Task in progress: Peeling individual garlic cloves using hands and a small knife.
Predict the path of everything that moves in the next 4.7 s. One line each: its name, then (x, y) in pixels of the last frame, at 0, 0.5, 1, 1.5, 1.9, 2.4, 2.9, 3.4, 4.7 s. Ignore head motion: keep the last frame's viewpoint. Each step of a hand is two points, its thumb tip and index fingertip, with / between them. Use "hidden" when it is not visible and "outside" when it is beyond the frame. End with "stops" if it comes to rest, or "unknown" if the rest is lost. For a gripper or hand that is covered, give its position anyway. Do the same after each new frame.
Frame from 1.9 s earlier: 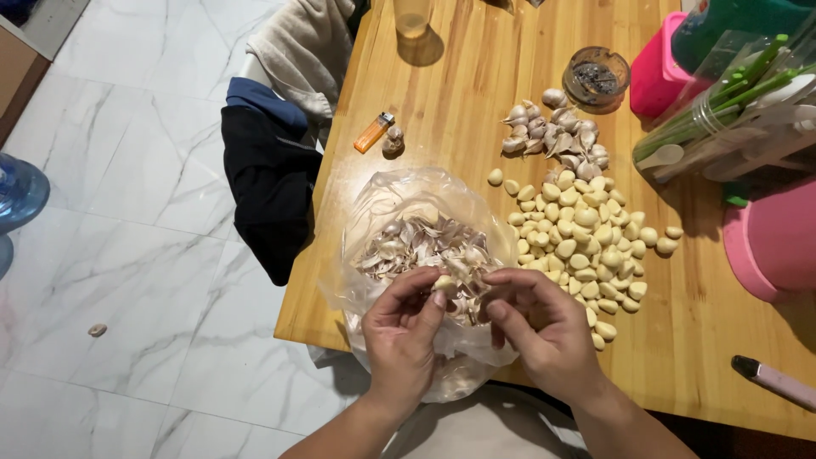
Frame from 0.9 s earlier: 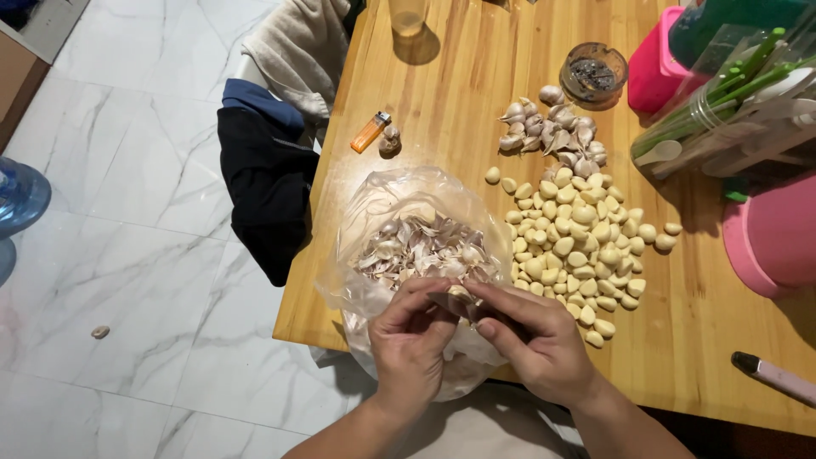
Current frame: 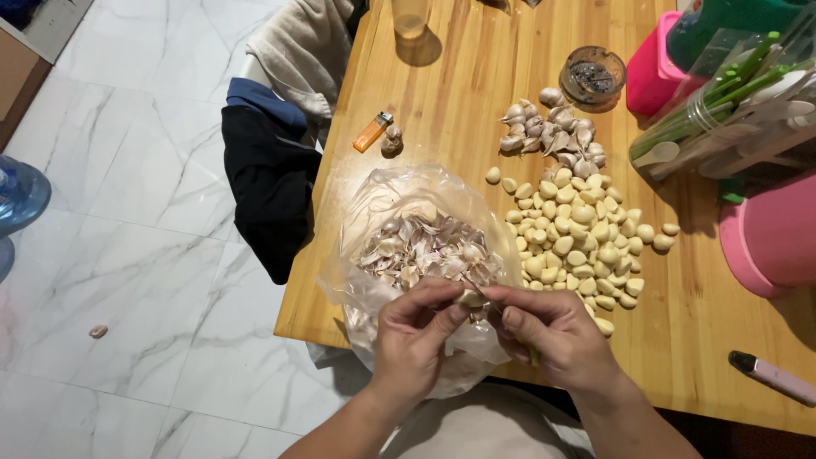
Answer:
small knife with green handle: (495, 310) (497, 315) (507, 317) (489, 282) (604, 251) (617, 213) (523, 296) (525, 294) (553, 264)
pale garlic clove: (469, 298) (472, 300) (460, 282) (464, 285) hidden hidden hidden hidden hidden
small slender garlic clove: hidden hidden hidden hidden hidden (453, 278) (478, 290) (484, 295) (510, 279)
left hand: (463, 313)/(466, 293) (465, 313)/(458, 296) (449, 293)/(453, 279) (454, 291)/(455, 279) (451, 289)/(450, 266) (455, 289)/(456, 265) (471, 297)/(476, 284) (474, 302)/(480, 291) (452, 297)/(459, 269)
right hand: (514, 314)/(488, 297) (507, 316)/(485, 298) (507, 299)/(487, 271) (476, 299)/(470, 278) (573, 249)/(572, 228) (598, 226)/(612, 212) (498, 312)/(490, 283) (505, 306)/(495, 285) (527, 270)/(514, 271)

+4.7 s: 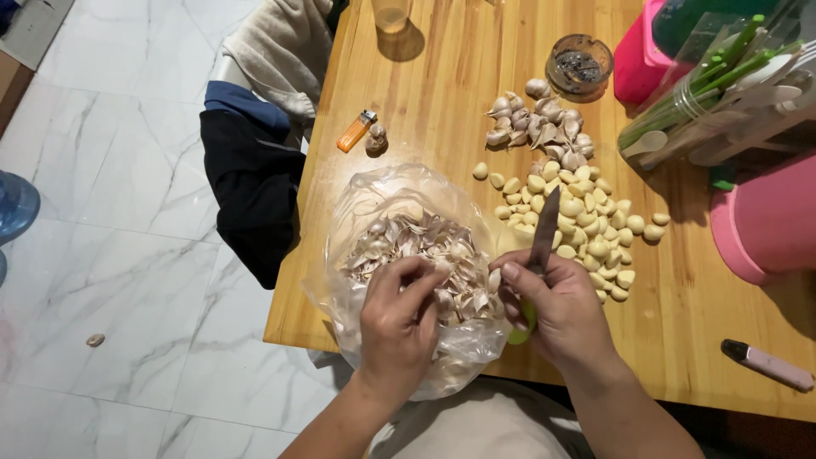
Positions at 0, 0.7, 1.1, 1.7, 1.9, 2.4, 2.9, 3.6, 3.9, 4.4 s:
small knife with green handle: (537, 261) (501, 281) (492, 310) (491, 316) (491, 317) (487, 319) (489, 318) (487, 318) (499, 311) (492, 289)
small slender garlic clove: (495, 278) (472, 291) (457, 296) (470, 297) (469, 298) (467, 305) (473, 304) (469, 307) (462, 306) (437, 286)
left hand: (435, 298)/(441, 270) (472, 321)/(471, 303) (456, 304)/(462, 287) (457, 311)/(465, 297) (458, 309)/(465, 299) (448, 316)/(458, 312) (448, 322)/(463, 309) (468, 327)/(459, 298) (456, 322)/(454, 298) (424, 297)/(430, 276)
right hand: (511, 268)/(498, 269) (488, 291)/(478, 299) (506, 314)/(494, 285) (497, 330)/(481, 299) (495, 331)/(483, 300) (493, 330)/(480, 306) (498, 320)/(481, 305) (498, 320)/(482, 303) (512, 309)/(492, 293) (491, 280)/(477, 265)

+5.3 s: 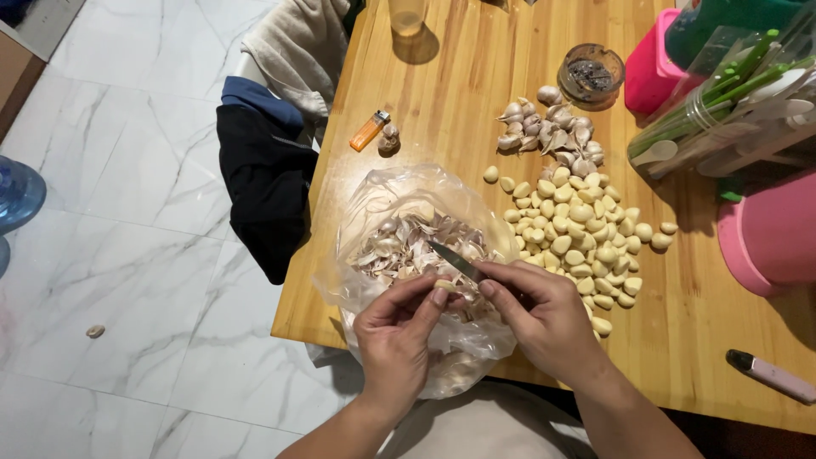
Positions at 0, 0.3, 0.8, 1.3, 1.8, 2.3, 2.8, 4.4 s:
small knife with green handle: (482, 278) (482, 298) (475, 306) (486, 318) (485, 311) (498, 310) (489, 268) (612, 247)
small slender garlic clove: (445, 284) (444, 285) (451, 292) (461, 300) (463, 293) (442, 285) (440, 279) hidden
left hand: (438, 296)/(437, 277) (439, 293)/(438, 278) (443, 305)/(442, 290) (451, 310)/(450, 298) (459, 317)/(457, 290) (434, 293)/(448, 276) (429, 286)/(444, 267) (473, 260)/(466, 239)
right hand: (485, 290)/(475, 266) (494, 308)/(492, 286) (481, 316)/(469, 285) (501, 324)/(481, 304) (500, 321)/(480, 303) (501, 317)/(480, 299) (485, 284)/(482, 259) (601, 258)/(601, 242)

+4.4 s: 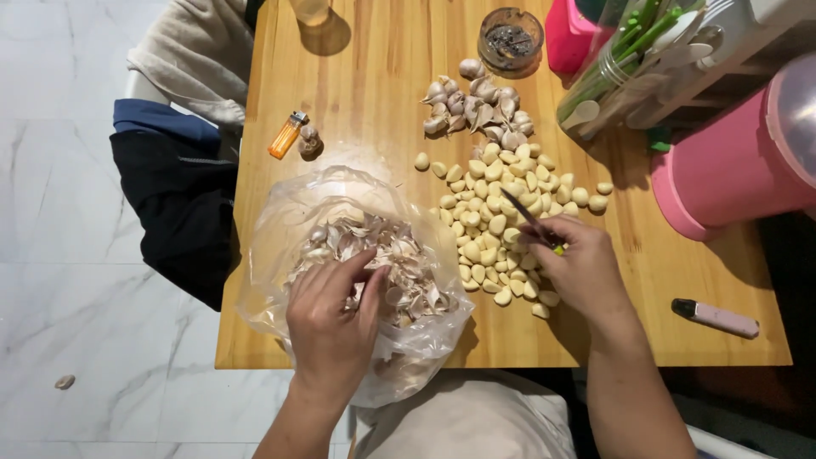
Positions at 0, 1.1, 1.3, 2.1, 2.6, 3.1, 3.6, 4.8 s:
small knife with green handle: (538, 229) hidden hidden (471, 218) (515, 232) (501, 264) (506, 217) (507, 123)
peeled garlic clove: hidden hidden hidden hidden (463, 259) (451, 296) hidden hidden
left hand: (385, 273)/(372, 253) (392, 274)/(379, 245) (389, 271)/(384, 246) (392, 268)/(384, 239) (411, 284)/(399, 251) (442, 319)/(443, 290) (385, 296)/(391, 267) (398, 277)/(389, 255)

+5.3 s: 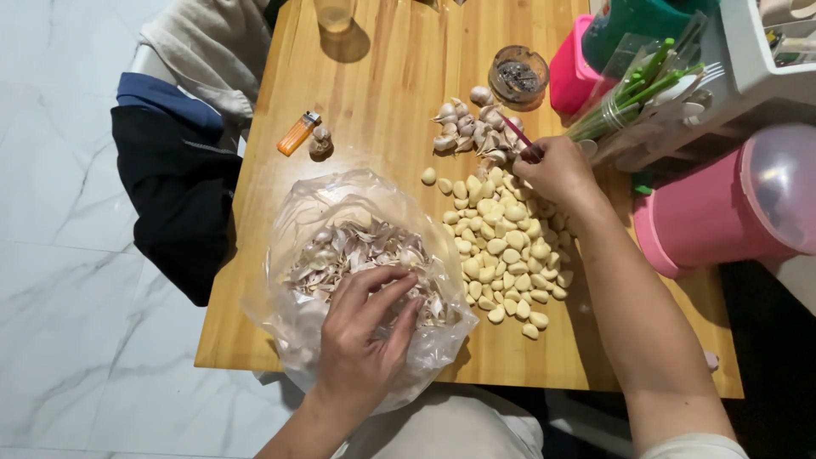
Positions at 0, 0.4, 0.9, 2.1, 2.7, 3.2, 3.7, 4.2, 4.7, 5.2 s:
small knife with green handle: (528, 144) (526, 146) (579, 179) (509, 321) (559, 330) (538, 331) (554, 324) (525, 294) (508, 315) (472, 310)
plump garlic clove: hidden hidden (521, 186) (465, 308) (495, 332) (466, 312) (471, 316) (451, 293) (431, 302) (401, 303)
unpeeled garlic clove: hidden hidden (534, 183) (479, 311) (512, 329) (488, 343) stops
left hand: (414, 305)/(411, 278) (417, 310)/(412, 284) (449, 329)/(438, 283) (471, 323)/(466, 286) (491, 334)/(499, 318) (456, 321)/(459, 302) (461, 330)/(470, 316) (387, 311)/(396, 287) (429, 334)/(421, 291) (400, 318)/(403, 280)
right hand: (517, 167)/(527, 163) (507, 172)/(519, 167) (538, 190)/(536, 175) (486, 342)/(497, 324) (510, 341)/(512, 320) (515, 344)/(519, 332) (508, 337)/(503, 304) (472, 302)/(471, 292) (453, 313)/(458, 303) (455, 320)/(452, 285)

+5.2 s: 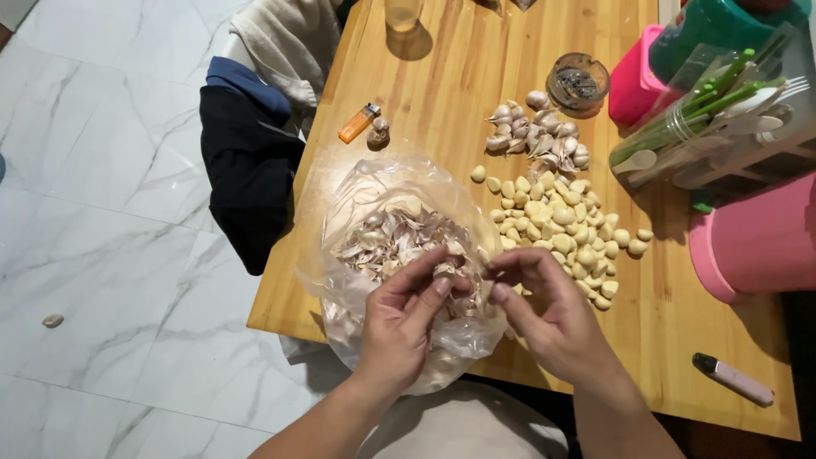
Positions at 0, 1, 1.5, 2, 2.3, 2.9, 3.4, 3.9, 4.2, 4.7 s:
small knife with green handle: (513, 288) (478, 301) (474, 300) (480, 298) (476, 299) (478, 287) (478, 276) (464, 282) (464, 291) (467, 292)
plump garlic clove: (445, 272) (453, 282) (458, 289) (460, 290) (458, 288) (441, 286) (432, 271) (437, 272) stops
left hand: (443, 285)/(449, 251) (449, 303)/(451, 269) (456, 311)/(460, 277) (453, 303)/(463, 281) (454, 303)/(455, 273) (438, 304)/(436, 275) (432, 292)/(424, 257) (438, 295)/(434, 262) stops
right hand: (495, 296)/(494, 263) (478, 311)/(467, 272) (476, 313)/(467, 280) (491, 302)/(479, 288) (485, 301)/(474, 286) (482, 257)/(469, 242) (479, 274)/(466, 242) (463, 297)/(453, 265) (469, 299)/(454, 265) (469, 301)/(452, 271)

